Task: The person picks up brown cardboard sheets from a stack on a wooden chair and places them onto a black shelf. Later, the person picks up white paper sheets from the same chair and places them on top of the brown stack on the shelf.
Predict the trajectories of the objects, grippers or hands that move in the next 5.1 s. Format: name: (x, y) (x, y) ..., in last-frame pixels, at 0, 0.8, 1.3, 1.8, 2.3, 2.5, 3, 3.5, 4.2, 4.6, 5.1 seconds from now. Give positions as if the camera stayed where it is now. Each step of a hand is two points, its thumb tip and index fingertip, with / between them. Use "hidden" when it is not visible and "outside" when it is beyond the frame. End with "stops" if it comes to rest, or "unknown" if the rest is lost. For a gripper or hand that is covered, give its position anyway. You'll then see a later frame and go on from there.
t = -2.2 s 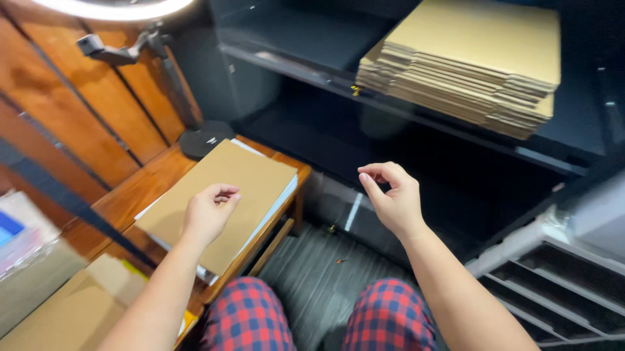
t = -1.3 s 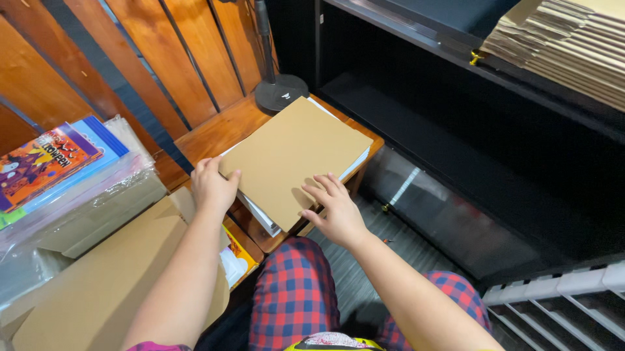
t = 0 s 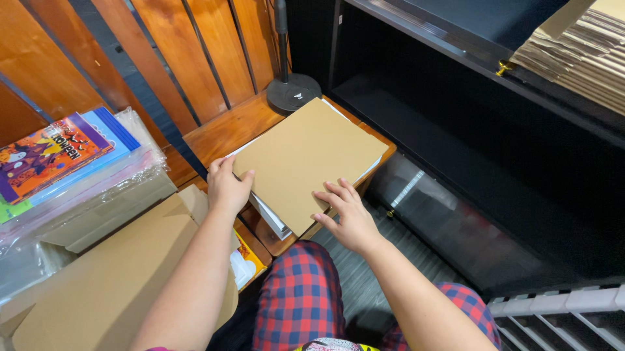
brown cardboard sheet: (311, 164) (310, 164) (312, 164) (313, 157) (324, 146) (337, 128) (378, 89) (435, 31) outside outside outside
left hand: (251, 171)/(233, 158) (252, 173)/(235, 161) (253, 172)/(239, 162) (261, 176)/(244, 166) (269, 170)/(254, 167) (278, 163)/(261, 154) (349, 125)/(303, 90) (399, 114)/(331, 49) outside outside (624, 36)/outside
right hand: (315, 216)/(315, 194) (320, 216)/(346, 201) (321, 222)/(347, 201) (338, 211)/(353, 195) (360, 193)/(369, 177) (384, 175)/(389, 157) (473, 135)/(466, 117) (550, 101)/(549, 71) outside outside outside

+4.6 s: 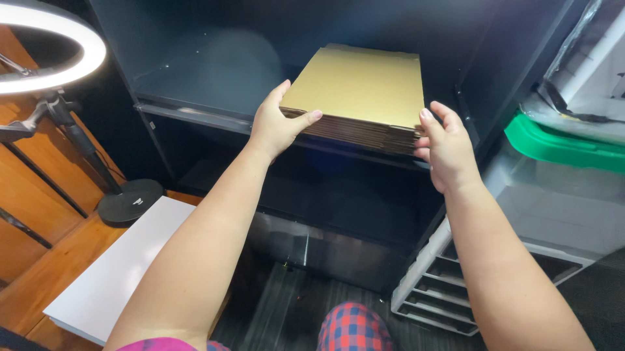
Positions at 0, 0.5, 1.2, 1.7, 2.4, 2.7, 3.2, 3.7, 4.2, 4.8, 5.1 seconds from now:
brown cardboard sheet: (359, 84) (361, 83) (365, 73) (365, 72) (366, 71) (365, 72) (358, 83) (358, 83) hidden hidden hidden
left hand: (321, 117)/(286, 83) (303, 108)/(291, 84) (312, 94)/(300, 81) (312, 91)/(302, 79) (314, 100)/(303, 78) (314, 102)/(302, 80) (272, 183)/(260, 162) (127, 278)/(119, 267) (60, 328)/(39, 324) (65, 321)/(30, 320) (62, 315)/(33, 313)
right hand: (423, 112)/(434, 106) (408, 125)/(417, 105) (407, 109)/(413, 94) (408, 108)/(414, 93) (403, 118)/(418, 95) (403, 119)/(418, 96) (381, 153)/(394, 139) (287, 225)/(285, 219) (200, 289)/(194, 286) (175, 328)/(164, 309) (177, 327)/(165, 309)

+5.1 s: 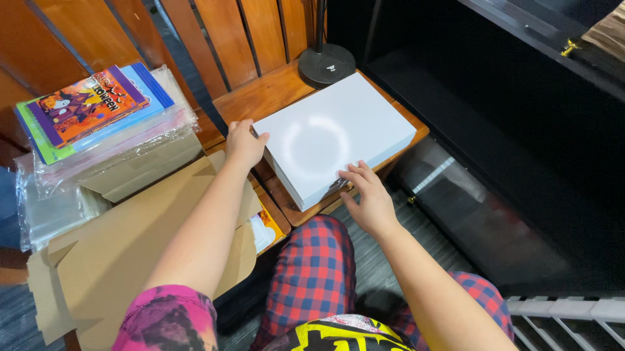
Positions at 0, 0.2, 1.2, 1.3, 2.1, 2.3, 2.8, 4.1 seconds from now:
left hand: (267, 136)/(251, 124) (268, 135)/(253, 122) (292, 147)/(273, 137) (301, 154)/(284, 146) (311, 162)/(315, 166) (320, 164)/(326, 173) (346, 193)/(355, 194) (316, 194)/(286, 182)
right hand: (342, 197)/(340, 176) (342, 197)/(340, 176) (338, 196)/(341, 175) (343, 189)/(355, 169) (328, 166)/(333, 168) (332, 164)/(345, 164) (346, 186)/(355, 172) (388, 178)/(391, 169)

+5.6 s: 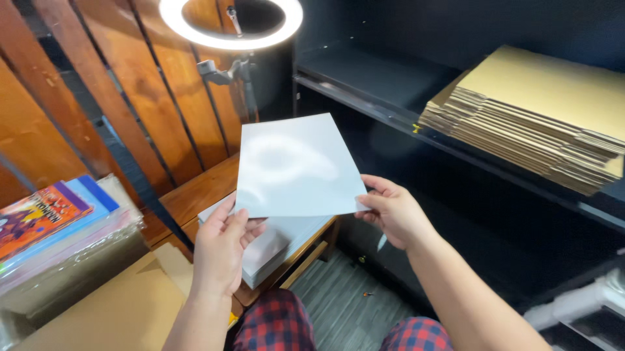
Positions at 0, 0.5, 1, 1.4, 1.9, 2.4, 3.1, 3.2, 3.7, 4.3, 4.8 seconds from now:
white paper sheet: (295, 166) (410, 89) (552, 52) (574, 59) (564, 68) (552, 81) (559, 82) (558, 82) (559, 81) (535, 85) (535, 85)
left hand: (244, 210)/(243, 190) (341, 118)/(337, 106) (472, 61)/(463, 50) (494, 60)/(485, 53) (487, 71)/(484, 65) (480, 77)/(474, 75) (483, 90)/(484, 84) (480, 90)/(484, 86) (475, 100)/(481, 86) (333, 213)/(330, 201) (275, 254)/(264, 240)
right hand: (359, 199)/(352, 179) (487, 139)/(493, 112) (621, 114)/outside outside (621, 114)/outside (614, 125)/(623, 110) (606, 131)/(624, 118) (607, 133)/(616, 123) (611, 136)/(612, 129) (458, 198)/(456, 194) (342, 227)/(340, 225)

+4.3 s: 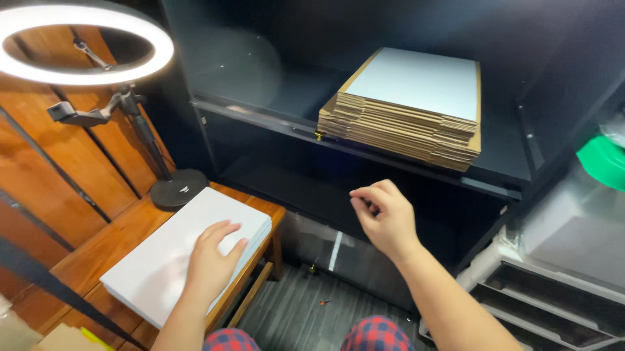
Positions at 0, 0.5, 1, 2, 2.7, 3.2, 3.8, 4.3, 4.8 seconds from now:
white paper sheet: (181, 253) (181, 253) (181, 253) (181, 253) (167, 251) (158, 247) (162, 248) (166, 250) (148, 268)
left hand: (244, 241)/(241, 227) (194, 298)/(181, 286) (195, 307)/(183, 289) (197, 305)/(183, 290) (192, 293)/(187, 297) (157, 289)/(157, 282) (144, 292)/(115, 283) (160, 304)/(137, 296) (200, 306)/(171, 296)
right hand: (354, 200)/(351, 197) (258, 252)/(255, 250) (215, 288)/(212, 268) (212, 282)/(212, 267) (210, 276)/(217, 259) (198, 275)/(197, 277) (184, 280)/(194, 277) (204, 274)/(206, 270) (216, 261)/(213, 259)

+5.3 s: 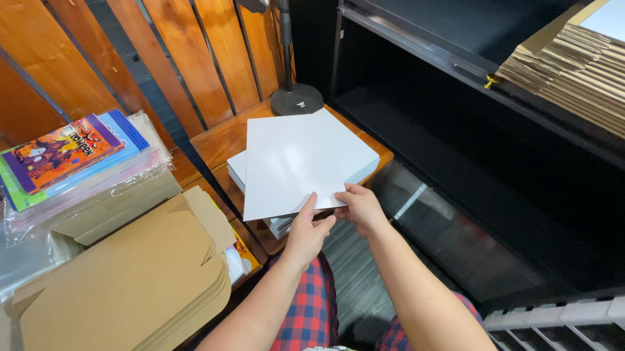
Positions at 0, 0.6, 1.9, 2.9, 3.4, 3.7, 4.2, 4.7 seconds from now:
white paper sheet: (293, 165) (292, 166) (295, 158) (484, 6) outside outside outside outside
left hand: (334, 218)/(313, 195) (271, 209)/(243, 197) (254, 196)/(244, 186) (393, 48)/(387, 17) outside outside outside outside
right hand: (334, 193)/(335, 189) (336, 198)/(336, 195) (345, 184)/(350, 169) (591, 70)/(609, 40) outside outside outside outside

